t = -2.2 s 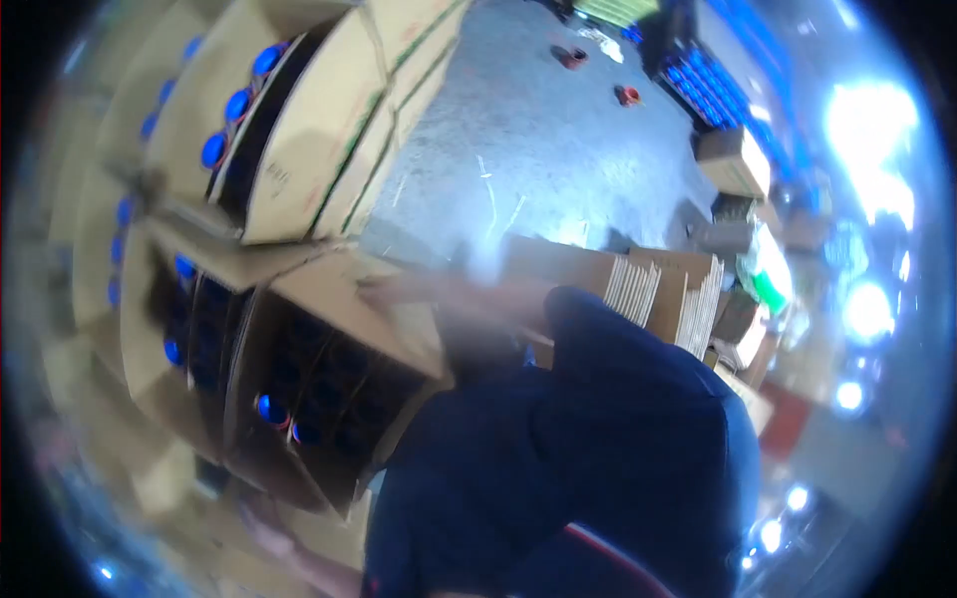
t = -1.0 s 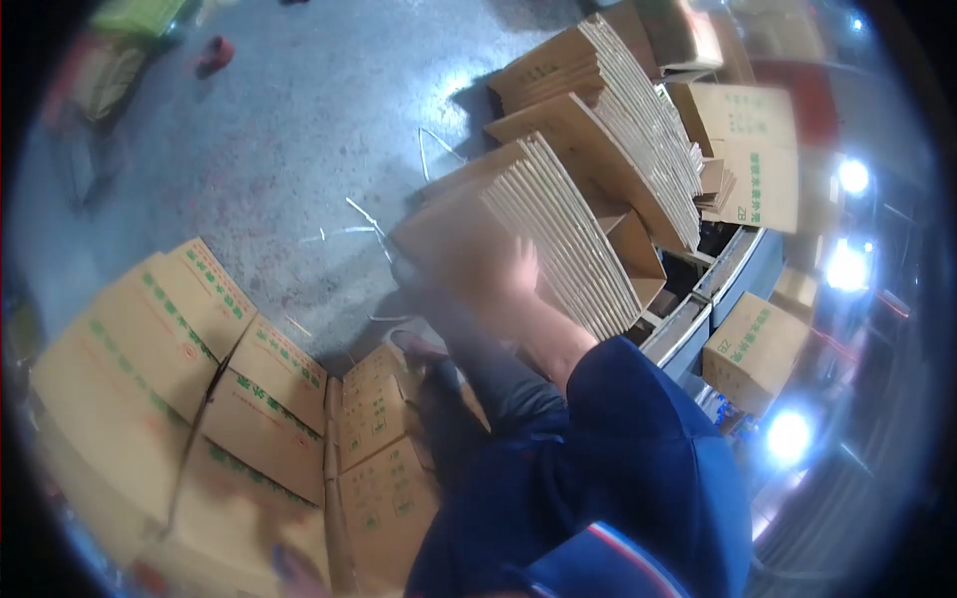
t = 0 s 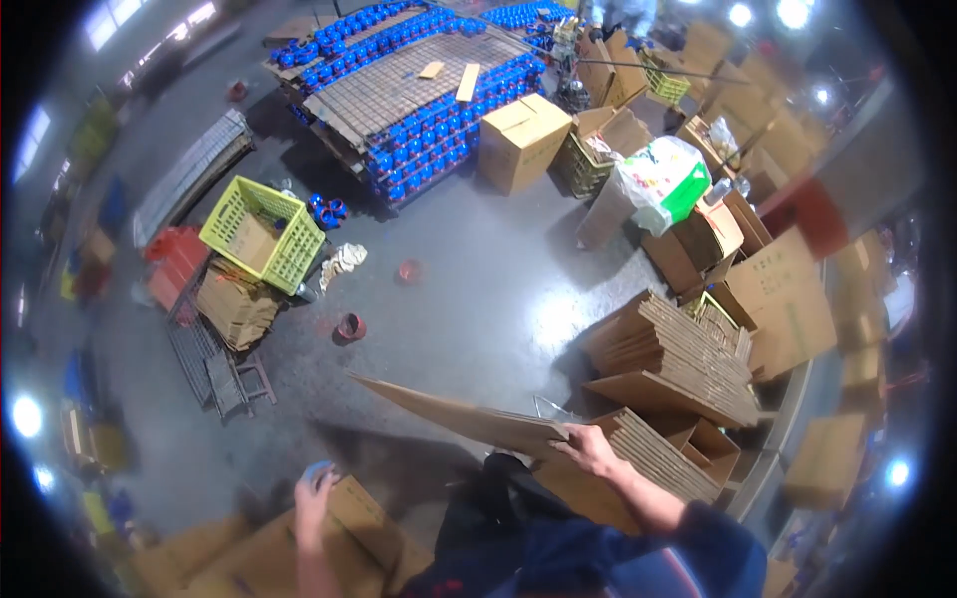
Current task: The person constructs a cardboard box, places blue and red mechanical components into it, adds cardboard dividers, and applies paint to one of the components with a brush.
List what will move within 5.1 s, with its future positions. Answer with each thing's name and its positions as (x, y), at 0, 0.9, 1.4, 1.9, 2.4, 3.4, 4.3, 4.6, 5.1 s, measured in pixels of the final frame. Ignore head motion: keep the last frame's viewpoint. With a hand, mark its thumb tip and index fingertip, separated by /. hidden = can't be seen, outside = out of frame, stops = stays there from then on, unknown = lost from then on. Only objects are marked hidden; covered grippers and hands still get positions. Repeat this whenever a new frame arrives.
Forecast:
brown cardboard box with green print: (467, 419) (468, 61) (522, 30) (527, 29) (561, 33) (545, 33) (544, 52) (539, 40) (537, 46)
left hand: (329, 475)/(326, 463) (410, 127)/(413, 128) (526, 33)/(519, 36) (531, 22)/(519, 16) (503, 10)/(509, 4) (519, 20)/(530, 11) (540, 43)/(550, 39) (542, 44)/(552, 37) (537, 69)/(543, 71)
right hand: (558, 445)/(559, 434) (443, 120)/(453, 125) (522, 36)/(526, 43) (531, 38)/(538, 43) (598, 27)/(604, 34) (525, 70)/(524, 79) (560, 16)/(562, 20) (531, 20)/(546, 22) (535, 26)/(537, 28)

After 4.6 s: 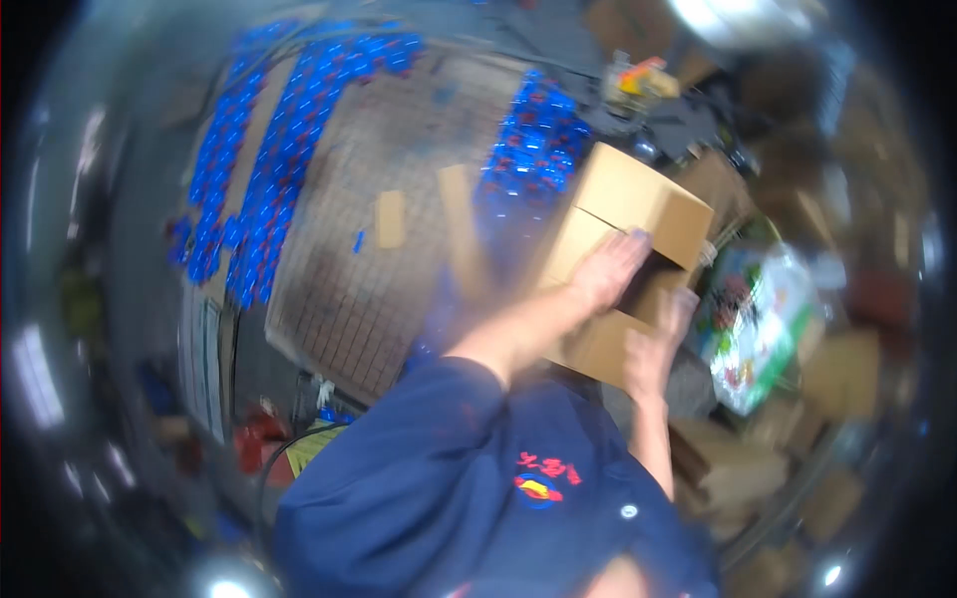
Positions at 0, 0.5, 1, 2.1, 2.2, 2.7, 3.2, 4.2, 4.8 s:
brown cardboard box with green print: (625, 266) (618, 271) (623, 264) (608, 256) (622, 277) (645, 244) (589, 218) (606, 241) (606, 241)
left hand: (631, 276)/(649, 243) (622, 334)/(630, 318) (612, 346)/(612, 335) (549, 208)/(537, 205) (595, 236)/(579, 222) (532, 229)/(541, 225) (466, 201)/(466, 212) (713, 352)/(709, 340) (775, 379)/(773, 368)
right hand: (623, 330)/(653, 291) (628, 333)/(632, 334) (675, 269)/(682, 270) (696, 275)/(685, 272) (698, 300)/(677, 296) (679, 319)/(664, 302) (629, 308)/(618, 305) (757, 402)/(756, 398) (816, 300)/(824, 292)

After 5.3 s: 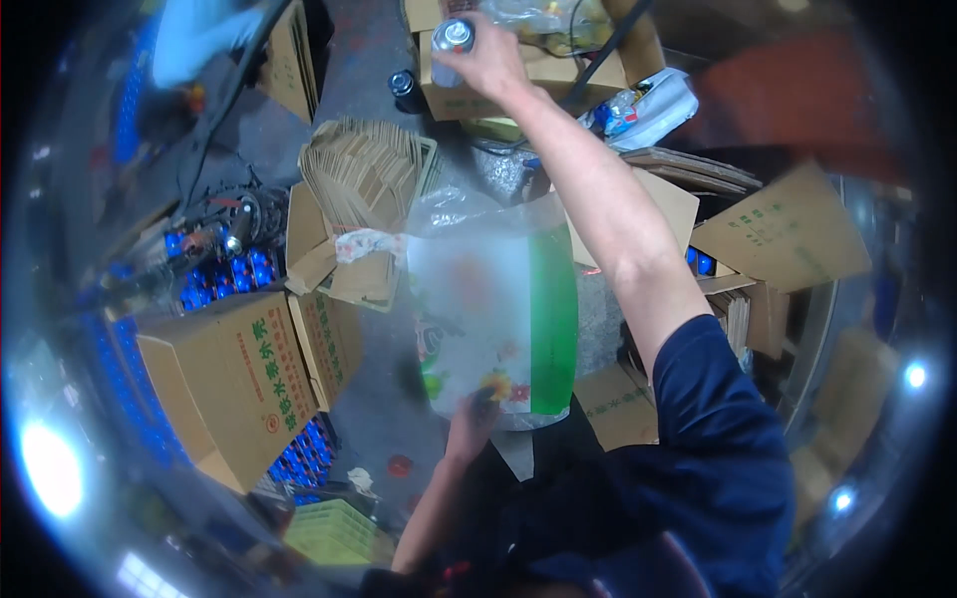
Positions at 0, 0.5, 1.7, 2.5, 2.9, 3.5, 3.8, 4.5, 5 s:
white and green printed plastic bag: (490, 311) (487, 319) (491, 306) (514, 320) (444, 347) (469, 358) stops
white spray can: (452, 49) (364, 232) (364, 243) stops
thick bundle of cardboard sheets: (650, 217) (650, 217) (611, 210) (665, 439) (428, 588) (350, 483) (323, 392) (326, 381) (326, 381)
left hand: (491, 405)/(488, 391) (481, 407)/(479, 396) (536, 410)/(535, 390) (493, 429)/(486, 412) (393, 478)/(420, 466) (366, 474)/(383, 462) (365, 413)/(380, 406) (353, 344)/(343, 339) (312, 467)/(296, 442)
right hand: (437, 53)/(462, 20) (353, 245)/(351, 213) (588, 216)/(597, 222) (731, 445)/(719, 448) outside (364, 458)/(373, 454) (354, 350)/(369, 333) (421, 354)/(444, 350) (425, 439)/(443, 420)

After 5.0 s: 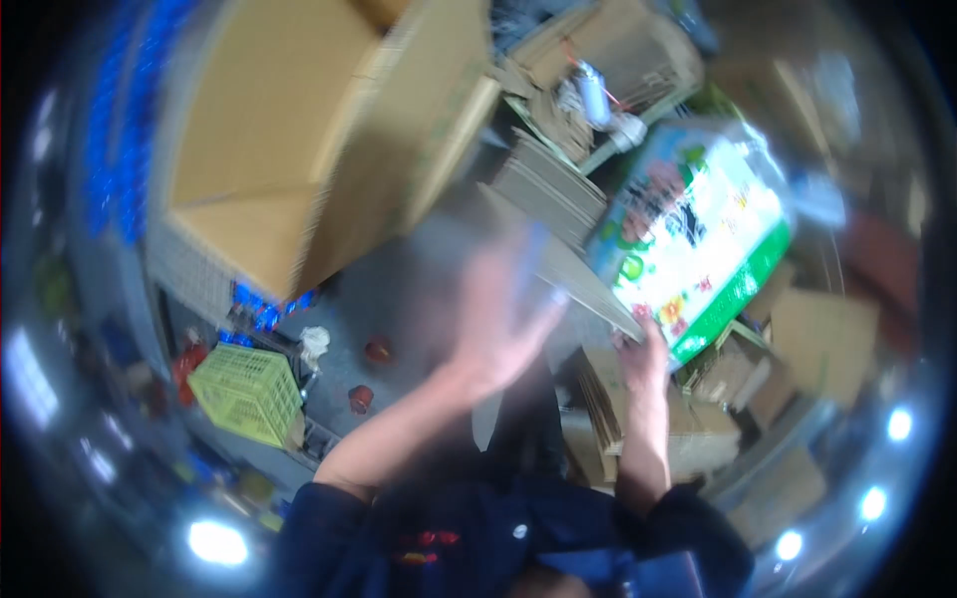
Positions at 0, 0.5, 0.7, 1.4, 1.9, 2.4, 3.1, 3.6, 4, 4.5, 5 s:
single cardboard liner sheet: (565, 266) (530, 383) (472, 401) (332, 92) (416, 106) hidden hidden hidden hidden hidden hidden
thin stack of cardboard sheets: hidden (498, 406) (435, 423) (161, 247) (187, 234) stops
bunch of small cardboard dividers: (200, 131) (200, 131) (200, 131) (200, 131) (200, 131) (186, 129) outside (202, 30) (168, 86) (137, 163) (150, 223)
blue meter housing with red rims: hidden hidden hidden hidden hidden outside outside outside outside (161, 0) (106, 38)
blue meter housing with red rims: hidden hidden hidden hidden hidden hidden hidden hidden hidden (161, 99) (157, 151)
left hand: (553, 291)/(534, 234) (412, 407)/(425, 342) (329, 469)/(372, 417) (138, 292)/(154, 279) (192, 204)/(180, 209) (196, 129)/(185, 121) outside (200, 17)/(208, 18) (237, 14)/(233, 14) (167, 115)/(170, 114) (154, 173)/(164, 171)
right hand: (640, 319)/(643, 309) (568, 550)/(618, 499) (487, 550)/(523, 510) (277, 306)/(301, 263) (327, 276)/(388, 260) (395, 212)/(418, 215) (138, 25)/(139, 21) outside outside outside unknown

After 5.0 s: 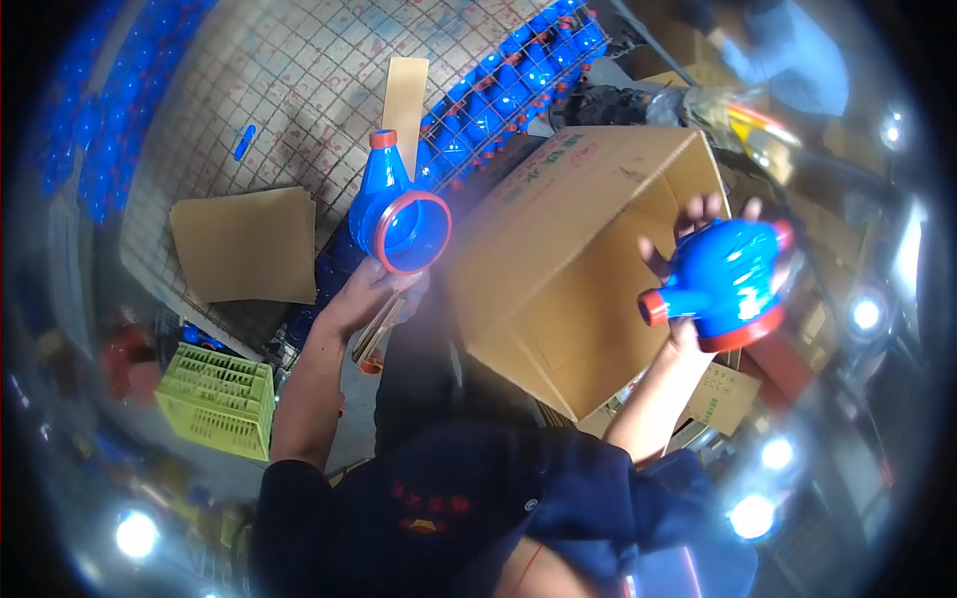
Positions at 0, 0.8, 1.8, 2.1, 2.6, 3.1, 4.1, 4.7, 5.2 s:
bunch of small cardboard dividers: (381, 326) (382, 336) (351, 68) outside outside (392, 29) (349, 259) (319, 272) (582, 482)
blue meter housing with red rims: (396, 218) (400, 216) hidden hidden hidden hidden hidden (511, 246) (511, 246)
blue meter housing with red rims: outside outside outside outside outside outside (675, 170) (740, 520) (742, 497)
blue meter housing with red rims: outside outside outside outside outside outside (339, 157) (330, 168) (327, 161)
left hand: (423, 272)/(428, 268) (449, 297)/(452, 297) (379, 13)/(388, 25) outside outside outside (346, 202)/(362, 208) (377, 216)/(376, 187) (633, 472)/(602, 406)
right hand: (787, 270)/(757, 208) (492, 215)/(506, 206) (574, 216)/(582, 215) (661, 48)/(666, 52) outside (638, 13)/outside (690, 127)/(601, 92) (657, 412)/(631, 379) (709, 460)/(699, 434)

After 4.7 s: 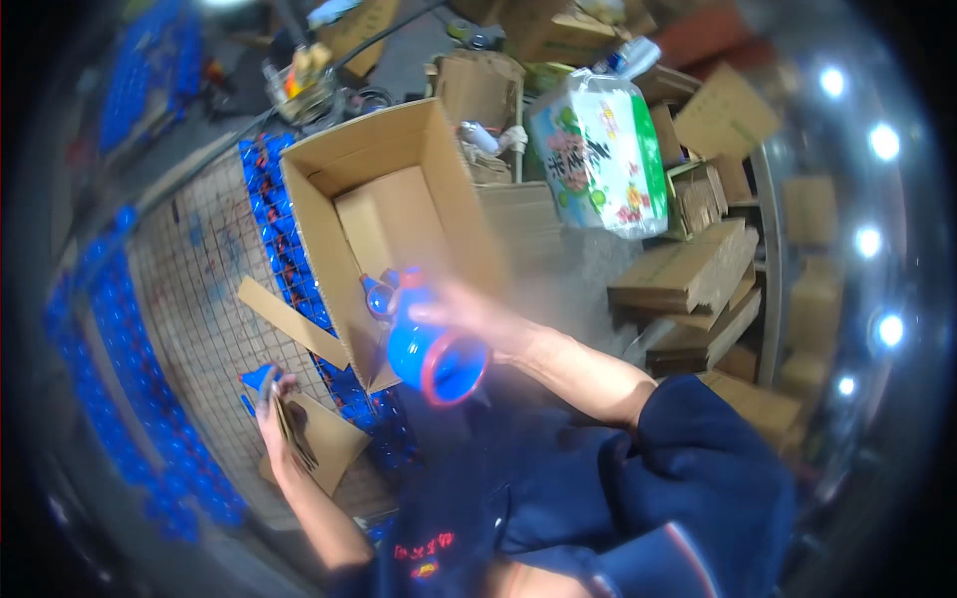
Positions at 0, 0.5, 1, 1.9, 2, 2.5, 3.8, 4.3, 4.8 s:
white spray can: (480, 138) (480, 138) (467, 113) (598, 92) (590, 148) (502, 282) (581, 142) (495, 123) hidden
bunch of small cardboard dividers: (295, 431) (397, 421) (372, 306) (422, 301) (423, 343) (416, 432) (399, 422) (452, 415) (562, 443)
blue meter housing with red rims: (434, 351) (604, 227) (395, 216) (453, 127) (461, 156) (408, 255) (407, 291) (423, 292) (519, 469)
left hand: (275, 385)/(275, 370) (461, 367)/(456, 324) (371, 231)/(382, 255) (399, 244)/(431, 233) (408, 267)/(405, 263) (415, 346)/(396, 300) (364, 350)/(400, 333) (396, 373)/(427, 338) (526, 436)/(535, 403)
right hand: (416, 304)/(396, 305) (505, 268)/(473, 261) (468, 124)/(477, 118) (622, 62)/(574, 47) (607, 105)/(560, 90) (506, 334)/(459, 257) (589, 98)/(596, 66) (493, 123)/(511, 102) (516, 272)/(498, 244)

